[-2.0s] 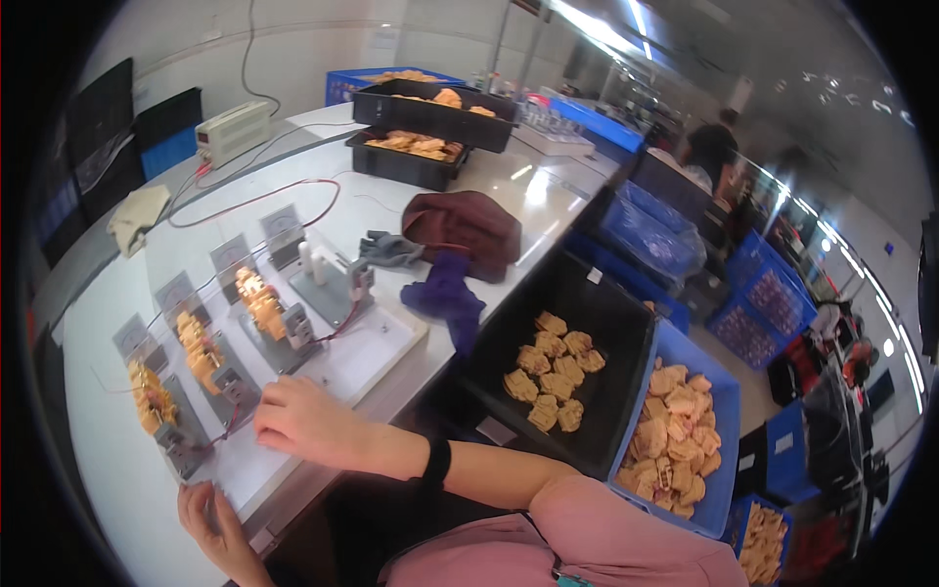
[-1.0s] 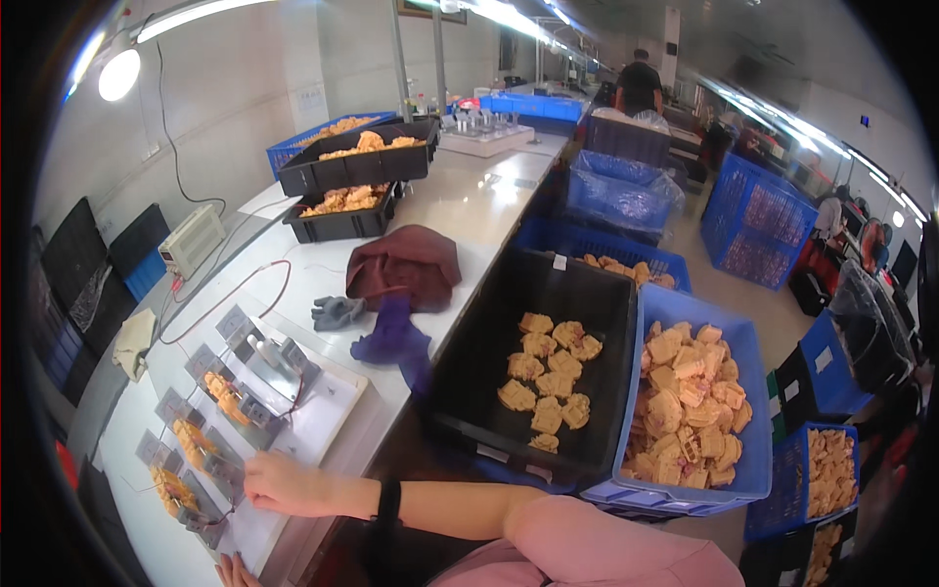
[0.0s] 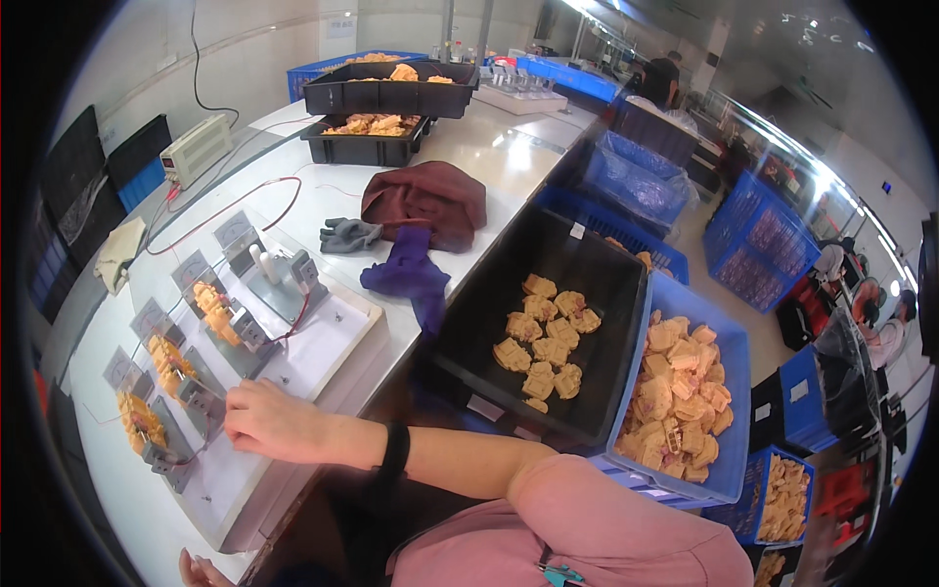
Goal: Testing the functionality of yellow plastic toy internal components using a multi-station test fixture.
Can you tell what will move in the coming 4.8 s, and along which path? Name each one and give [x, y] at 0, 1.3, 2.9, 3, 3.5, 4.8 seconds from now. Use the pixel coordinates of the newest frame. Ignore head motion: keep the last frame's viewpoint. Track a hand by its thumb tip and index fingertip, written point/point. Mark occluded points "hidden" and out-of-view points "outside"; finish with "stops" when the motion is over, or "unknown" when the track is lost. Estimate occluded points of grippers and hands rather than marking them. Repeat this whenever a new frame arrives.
left hand: [199, 561]/[185, 551] [192, 548]/[135, 541] [193, 543]/[181, 534] [198, 536]/[187, 525] [205, 537]/[191, 528] [209, 538]/[200, 523]
right hand: [240, 447]/[244, 442] [262, 432]/[258, 425] [243, 446]/[245, 440] [243, 445]/[247, 439] [252, 458]/[249, 446] [268, 454]/[253, 446]

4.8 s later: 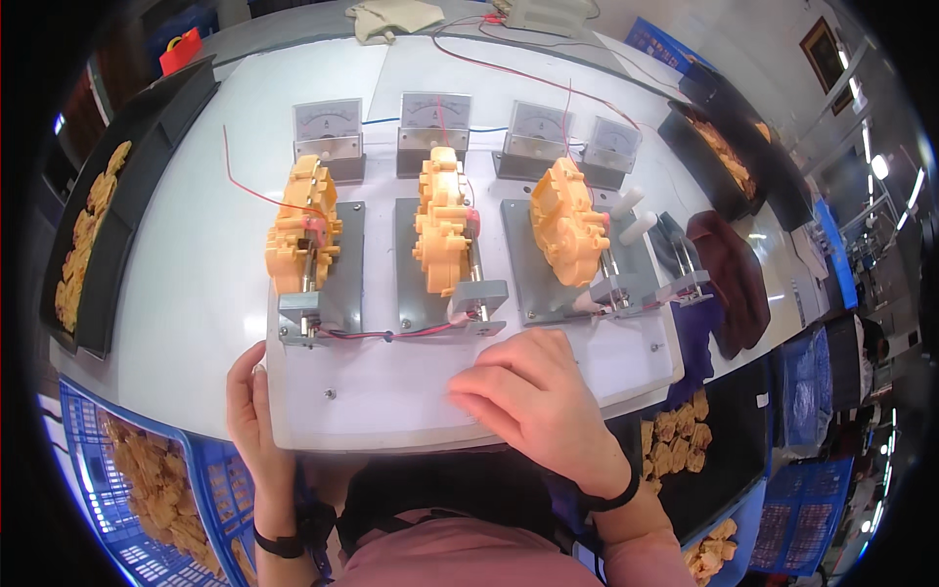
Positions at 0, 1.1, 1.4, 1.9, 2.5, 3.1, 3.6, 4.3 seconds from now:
left hand: [258, 372]/[261, 345] [266, 368]/[268, 339] [267, 371]/[269, 342] [253, 361]/[244, 326] [250, 358]/[246, 321] [259, 373]/[256, 341] [257, 365]/[260, 334] [264, 366]/[264, 334]
right hand: [461, 401]/[462, 388] [465, 389]/[477, 378] [463, 388]/[474, 376] [442, 378]/[462, 376] [433, 368]/[451, 368] [458, 389]/[471, 376] stops

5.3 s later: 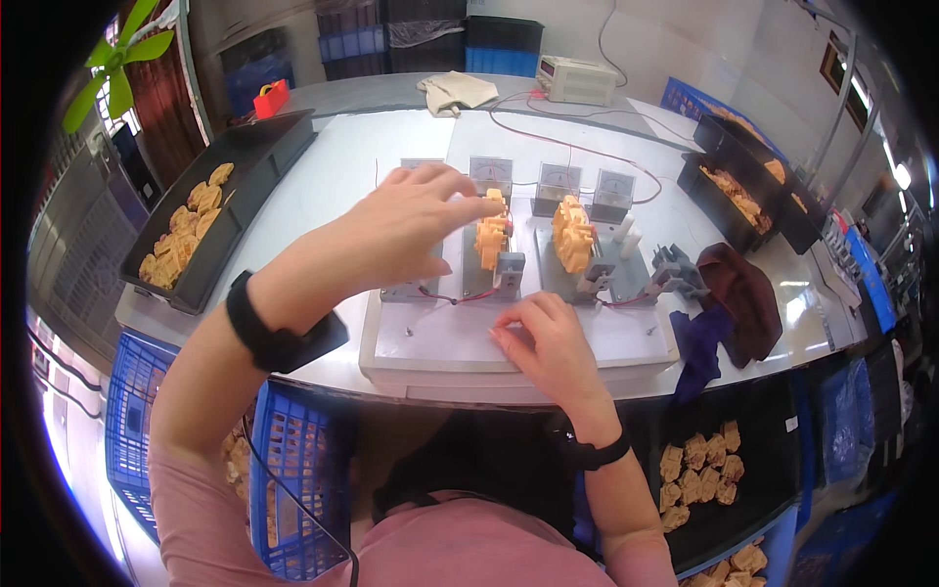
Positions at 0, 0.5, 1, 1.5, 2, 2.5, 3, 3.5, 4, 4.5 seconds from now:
yellow plastic toy gearbox: [493, 230] [492, 232] [480, 355] [472, 394] [464, 406] [486, 410] [504, 422] [530, 409] [539, 412] [524, 437]
gray sliding contact block with wires: [509, 271] [516, 297] [510, 270] stops
left hand: [435, 251]/[495, 205] [480, 248]/[503, 237] [477, 399]/[486, 323] [471, 415]/[467, 364] [461, 428]/[466, 376] [484, 424]/[490, 382] [513, 438]/[516, 396] [535, 439]/[537, 393] [539, 443]/[551, 403] [520, 461]/[531, 389]
right hand: [499, 334]/[508, 321] [495, 310]/[512, 282] [522, 358]/[548, 318] [485, 407]/[485, 369] [467, 427]/[463, 388] [497, 425]/[501, 387] [521, 438]/[524, 408] [539, 432]/[539, 408] [543, 434]/[545, 413] [545, 454]/[554, 423]

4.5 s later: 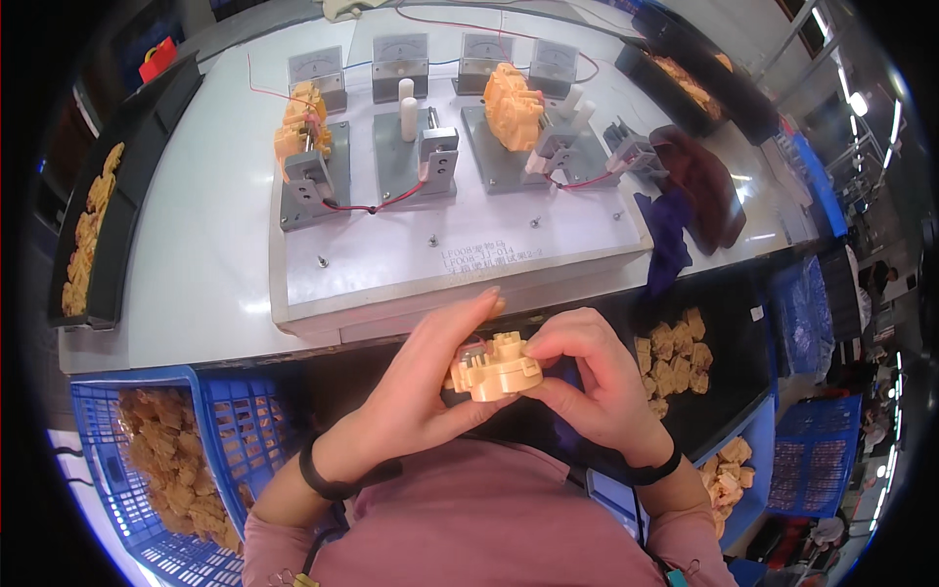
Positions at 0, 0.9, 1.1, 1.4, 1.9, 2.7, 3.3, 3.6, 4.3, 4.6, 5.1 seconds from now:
yellow plastic toy gearbox: [494, 368] [493, 379] [489, 378] [487, 380] [493, 387] [475, 406] [487, 394] [485, 388] [391, 382] [207, 150] [290, 50]
left hand: [495, 397]/[491, 306] [494, 394]/[505, 340] [494, 392]/[502, 341] [494, 395]/[496, 342] [499, 422]/[483, 328] [510, 455]/[489, 358] [515, 442]/[499, 342] [498, 444]/[476, 335] [393, 406]/[362, 324] [193, 209]/[220, 153] [278, 82]/[295, 40]
right hand: [525, 384]/[531, 346] [524, 399]/[526, 361] [519, 404]/[524, 364] [508, 406]/[520, 357] [496, 410]/[511, 367] [486, 425]/[482, 382] [497, 415]/[496, 367] [504, 412]/[508, 371] [459, 441]/[478, 367] [444, 199]/[462, 152] [425, 199]/[443, 152]

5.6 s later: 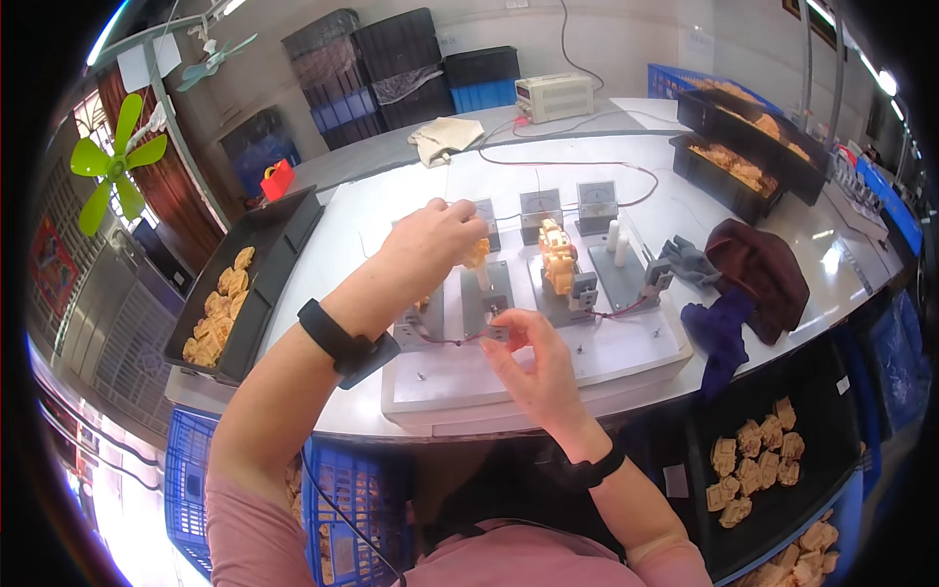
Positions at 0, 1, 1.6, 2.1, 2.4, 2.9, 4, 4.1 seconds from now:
yellow plastic toy gearbox: [472, 247] [480, 270] stops
left hand: [448, 256]/[479, 236] [384, 386]/[380, 357] [384, 379]/[385, 363] [386, 377]/[385, 360] [390, 378]/[388, 360] stops
right hand: [485, 348]/[499, 324] [512, 366]/[516, 361] [513, 372]/[515, 365] [517, 369]/[518, 361] [541, 339]/[537, 322] [473, 289]/[481, 265] [475, 272]/[482, 256] [479, 266]/[487, 251]

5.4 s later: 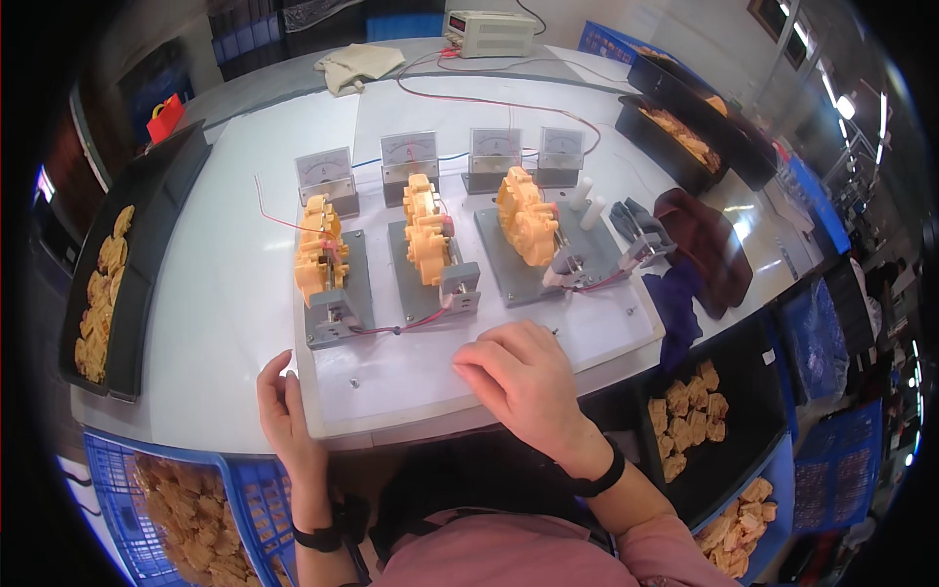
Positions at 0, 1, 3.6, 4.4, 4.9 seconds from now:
gray sliding contact block with wires: [459, 286] [459, 286] [459, 286] [459, 286] [459, 311]
left hand: [292, 379]/[289, 355] [272, 364]/[265, 338] unknown
right hand: [465, 366]/[468, 359] [448, 363]/[459, 356] [456, 363]/[468, 359] [463, 345]/[485, 305] [427, 335]/[436, 305]

